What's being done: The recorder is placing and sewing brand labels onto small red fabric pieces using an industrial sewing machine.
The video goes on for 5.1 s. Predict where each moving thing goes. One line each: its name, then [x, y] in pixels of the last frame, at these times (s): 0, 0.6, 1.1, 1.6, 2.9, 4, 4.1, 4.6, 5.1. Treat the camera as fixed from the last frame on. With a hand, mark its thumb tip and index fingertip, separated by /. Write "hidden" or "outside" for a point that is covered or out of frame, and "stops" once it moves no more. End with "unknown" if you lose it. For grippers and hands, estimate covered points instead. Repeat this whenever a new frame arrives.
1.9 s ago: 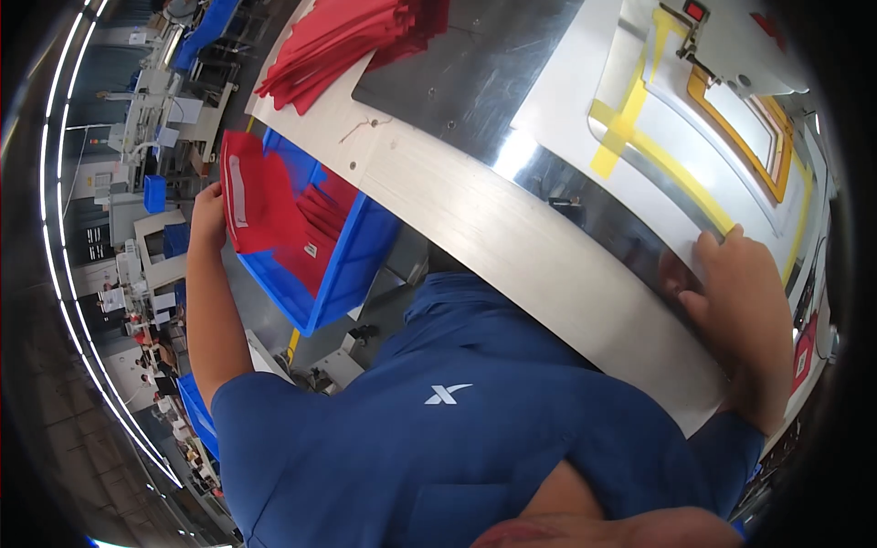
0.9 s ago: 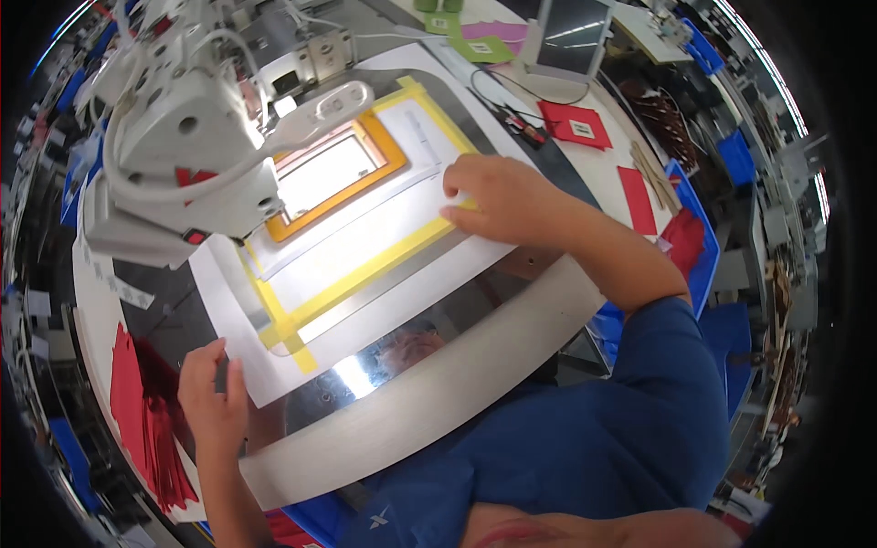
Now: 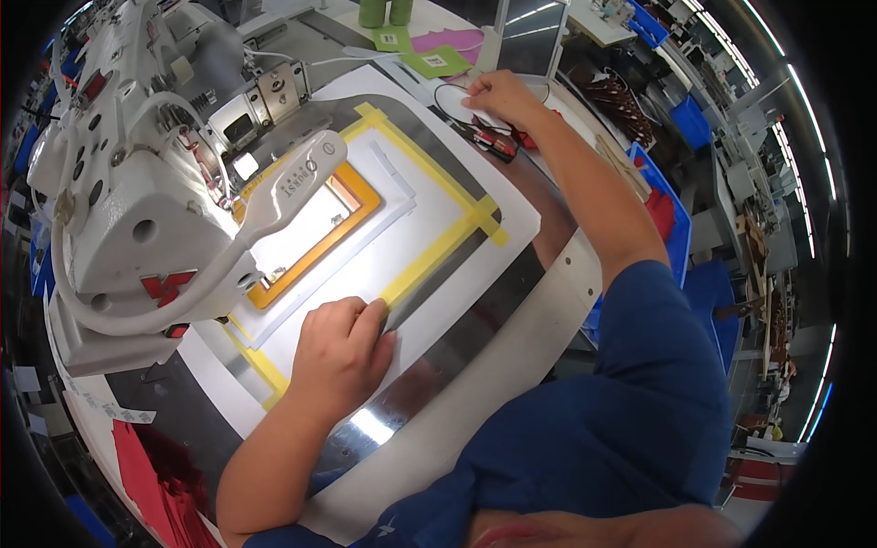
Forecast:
translucent white strip: hidden [476, 96] [348, 328] [353, 291] [328, 290] [339, 266] [335, 271] [333, 265] [328, 265]
translucent white strip: hidden [479, 100] [347, 332] [409, 309] [403, 291] stops
left hand: [384, 338]/[381, 307] [388, 342]/[386, 313] [365, 337]/[348, 304] [308, 322]/[303, 333] [422, 380]/[370, 301] [414, 373]/[364, 299] [410, 368]/[360, 294] [397, 356]/[351, 282] [399, 345]/[353, 269]
right hand: [462, 106]/[471, 101] [458, 85]/[476, 90] [386, 319]/[410, 281] [419, 290]/[434, 269] [382, 235]/[399, 223] [398, 316]/[389, 289] [391, 312]/[387, 287] [377, 306]/[383, 287] [387, 318]/[388, 297]

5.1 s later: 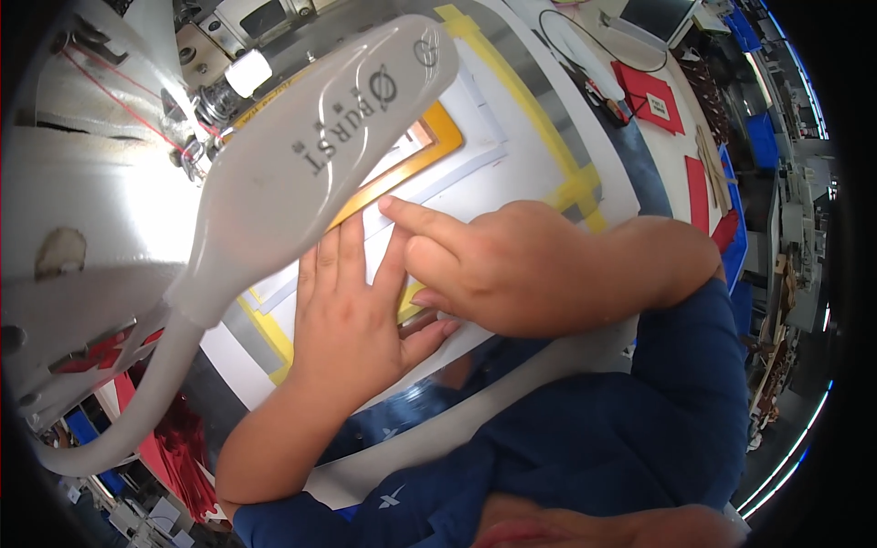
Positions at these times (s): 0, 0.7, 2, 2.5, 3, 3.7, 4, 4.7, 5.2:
large plain red fabric panel: [140, 427] [140, 427] [140, 427] [142, 422] [142, 408] [189, 342] [201, 329] [219, 291] [355, 167]
left hand: [443, 321]/[405, 220] [448, 318]/[412, 212] [420, 322]/[366, 265] [160, 446]/[149, 437] [142, 441]/[143, 437] [228, 365]/[220, 357] [242, 367]/[234, 353] [199, 360]/[191, 350] [245, 314]/[233, 287]
right hand: [441, 298]/[445, 268] [466, 171]/[447, 148] [422, 206]/[353, 195] [506, 210]/[459, 170] [491, 237]/[469, 201] [350, 344]/[316, 327] [357, 336]/[330, 310] [388, 285]/[379, 260] [502, 189]/[507, 166]

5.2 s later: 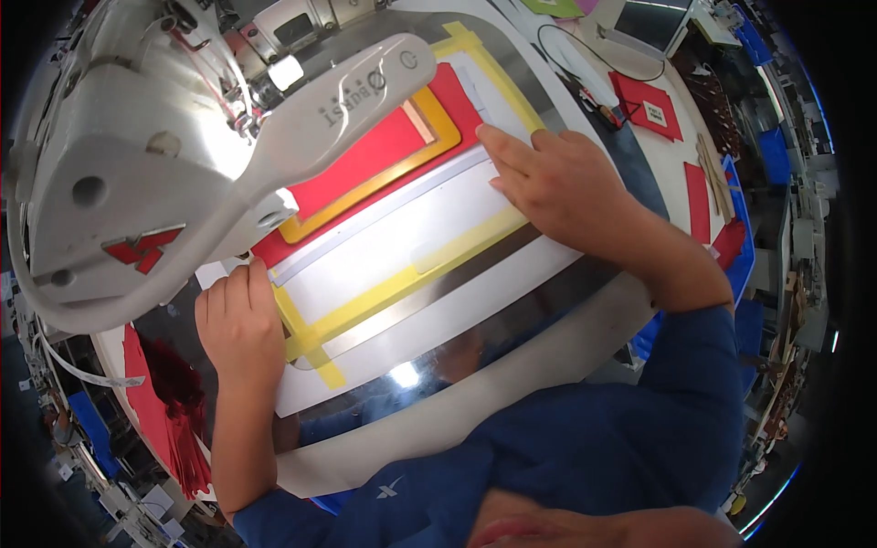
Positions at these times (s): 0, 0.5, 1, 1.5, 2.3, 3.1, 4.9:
large plain red fabric panel: [370, 162] [376, 162] [376, 161] [385, 161] [362, 144] [326, 166] [331, 186]
small red piece with white label: [647, 107] [647, 107] [647, 107] [647, 107] [647, 107] [647, 107] [432, 133]
left hand: [261, 290]/[253, 263] [368, 332]/[314, 266] [376, 343]/[322, 276] [372, 346]/[328, 274] [386, 337]/[337, 265] [365, 334]/[306, 269] [374, 290]/[331, 232]
right hand: [502, 186]/[508, 166] [498, 202]/[500, 187] [493, 224]/[500, 196] [516, 197]/[510, 186] [517, 211]/[521, 191] [513, 210]/[524, 188] [480, 115]/[462, 101]

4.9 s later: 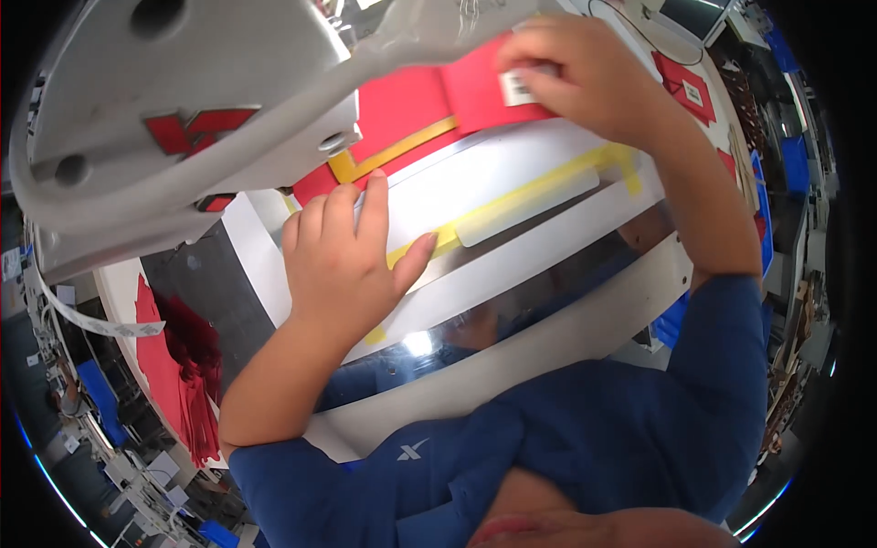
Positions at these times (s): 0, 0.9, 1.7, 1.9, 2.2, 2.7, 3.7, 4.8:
small red piece with white label: [496, 86] hidden hidden hidden hidden hidden [354, 147] [353, 135]
left hand: [421, 243]/[383, 177] [387, 229]/[353, 166] [366, 221]/[341, 183] [371, 216]/[352, 186] [389, 218]/[370, 182] [396, 215]/[377, 173] [389, 221]/[361, 160] [397, 236]/[353, 158]
right hand: [548, 74]/[530, 58] [392, 99]/[391, 93] [370, 107]/[369, 98] [375, 153]/[381, 128] [378, 153]/[379, 122] [386, 157]/[384, 123] [376, 114]/[368, 110] [361, 99]/[354, 95]

